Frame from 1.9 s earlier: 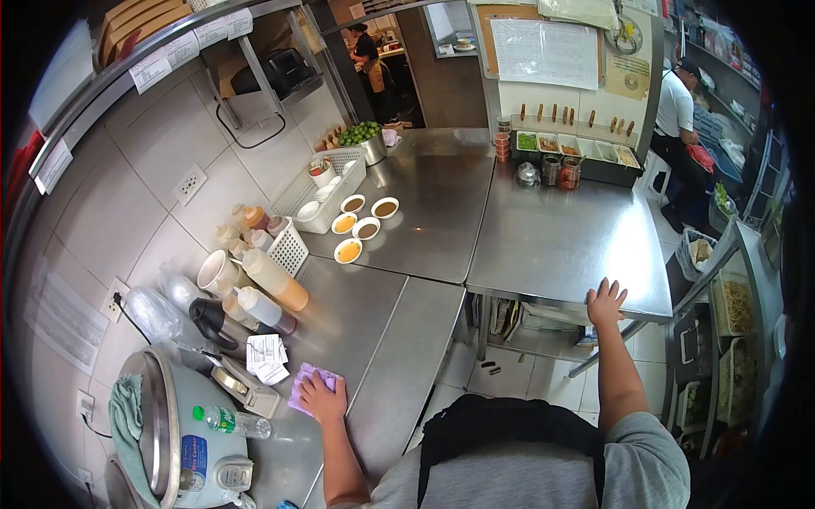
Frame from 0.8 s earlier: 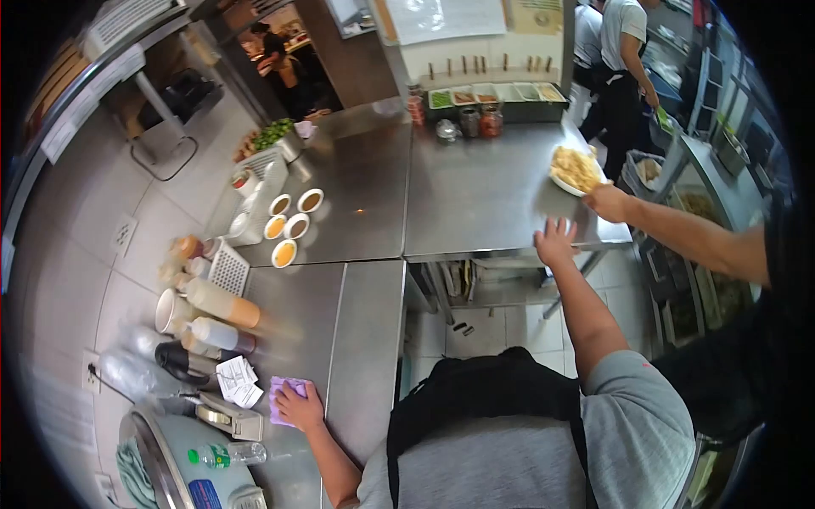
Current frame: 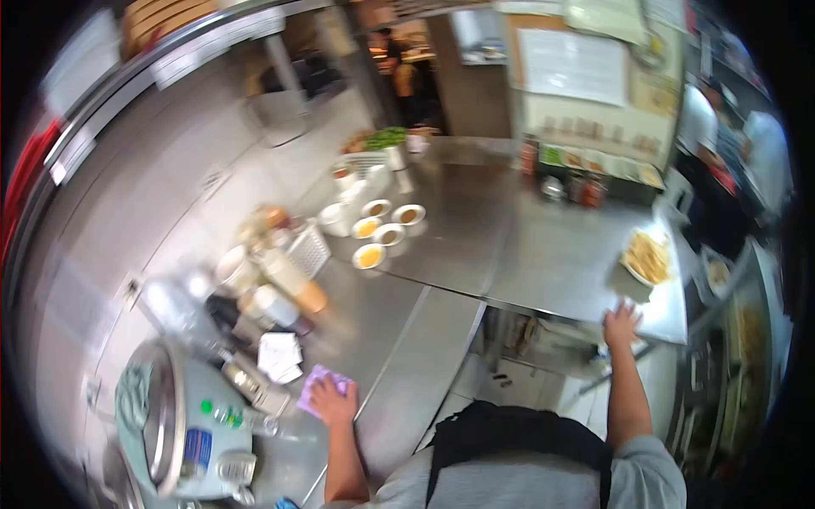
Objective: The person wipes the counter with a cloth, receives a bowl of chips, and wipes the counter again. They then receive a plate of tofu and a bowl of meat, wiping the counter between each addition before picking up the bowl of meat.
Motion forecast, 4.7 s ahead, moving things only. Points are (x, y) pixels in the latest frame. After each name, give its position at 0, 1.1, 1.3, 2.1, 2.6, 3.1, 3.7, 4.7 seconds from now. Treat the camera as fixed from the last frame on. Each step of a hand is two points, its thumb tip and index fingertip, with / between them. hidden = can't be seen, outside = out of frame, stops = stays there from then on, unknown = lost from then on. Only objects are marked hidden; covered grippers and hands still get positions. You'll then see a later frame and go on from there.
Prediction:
white bowl of chips: (646, 258) (646, 258) (646, 258) (646, 258) (646, 258) (649, 259) (630, 250) (630, 245)
left hand: (352, 385)/(325, 375) (353, 385)/(326, 376) (353, 385)/(325, 375) (353, 385)/(326, 374) (349, 376)/(323, 368) (562, 280)/(555, 264) (625, 260)/(607, 239) (627, 265)/(603, 236)

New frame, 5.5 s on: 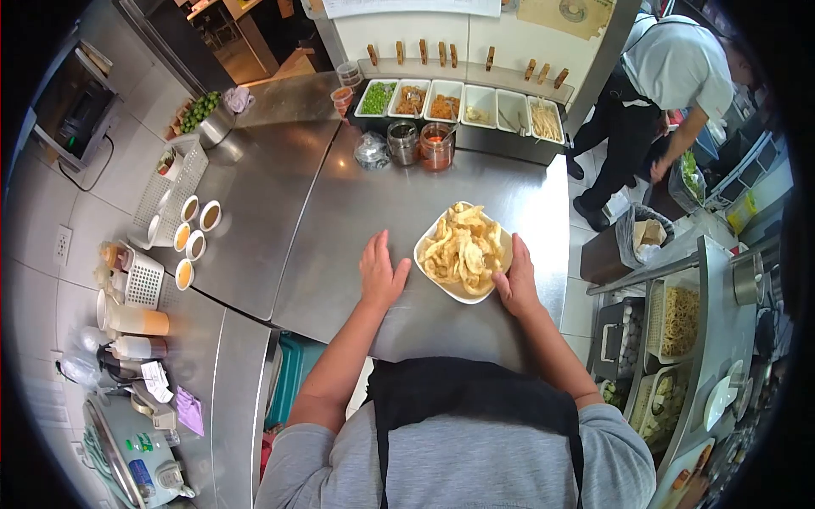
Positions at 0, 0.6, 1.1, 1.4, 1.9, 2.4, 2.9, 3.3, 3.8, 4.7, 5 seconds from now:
purple cloth: (190, 410) (190, 410) (190, 410) (190, 410) (190, 410) (190, 410) (190, 410) (190, 410) (190, 410) (307, 306) (410, 302)
white bowl of chips: (465, 252) (462, 248) (462, 248) (462, 248) (462, 248) (462, 248) (453, 248) (422, 236) (398, 219) stops
wooden clothespin: (530, 70) (530, 70) (529, 69) (527, 69) (417, 208) (379, 181) stops
left hand: (408, 260)/(383, 232) (408, 260)/(394, 235) (420, 268)/(397, 241) (420, 268)/(396, 242) (420, 268)/(397, 244) (417, 266)/(395, 245) (403, 261)/(388, 244) (307, 299)/(302, 289) (190, 383)/(186, 388) (269, 327)/(281, 319) (345, 287)/(356, 270)
right hand: (494, 272)/(519, 235) (516, 235)/(531, 204) (531, 78)/(538, 61) (529, 63)/(534, 60) (424, 200)/(425, 196) (458, 181)/(453, 169) (499, 254)/(492, 245) (464, 254)/(459, 255) (441, 235)/(428, 244) (308, 309)/(301, 308) (427, 290)/(438, 271)

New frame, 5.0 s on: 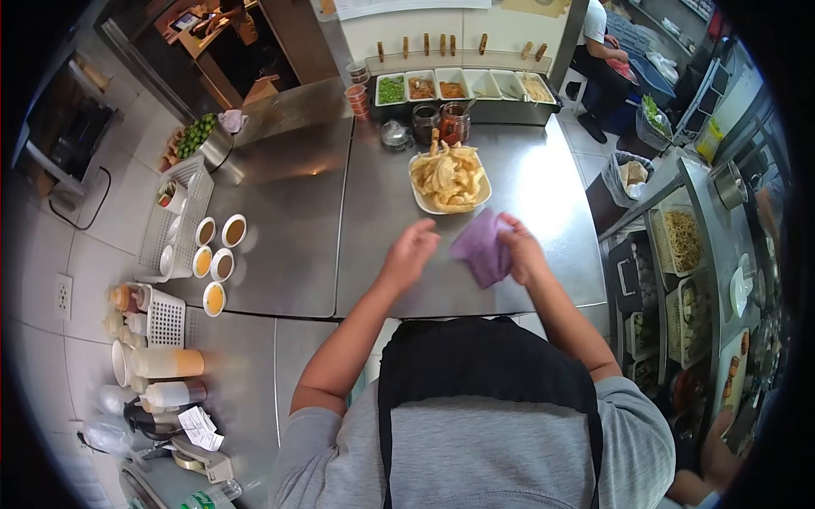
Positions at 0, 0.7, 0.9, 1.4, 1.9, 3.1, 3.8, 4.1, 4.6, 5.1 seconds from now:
purple cloth: (483, 247) (492, 191) (516, 211) (508, 217) (496, 254) (488, 250) (472, 257) (537, 234) (535, 231) (527, 229)
white bowl of chips: (448, 178) (451, 177) (460, 191) (459, 199) (461, 203) (454, 221) (429, 200) (423, 189) (442, 170) (442, 170)
left hand: (430, 240)/(431, 226) (427, 206)/(430, 203) (439, 219)/(443, 225) (411, 195)/(421, 205) (441, 238)/(440, 243) (412, 235)/(418, 234) (407, 237)/(409, 231) (427, 224)/(430, 221) (432, 212)/(436, 213) (442, 205)/(448, 207)
right hand: (496, 230)/(498, 215) (495, 193)/(489, 190) (517, 198)/(512, 196) (506, 197)/(499, 192) (505, 236)/(502, 225) (502, 218)/(489, 214) (506, 212)/(470, 225) (568, 208)/(537, 207) (547, 214)/(539, 212) (530, 217)/(528, 213)

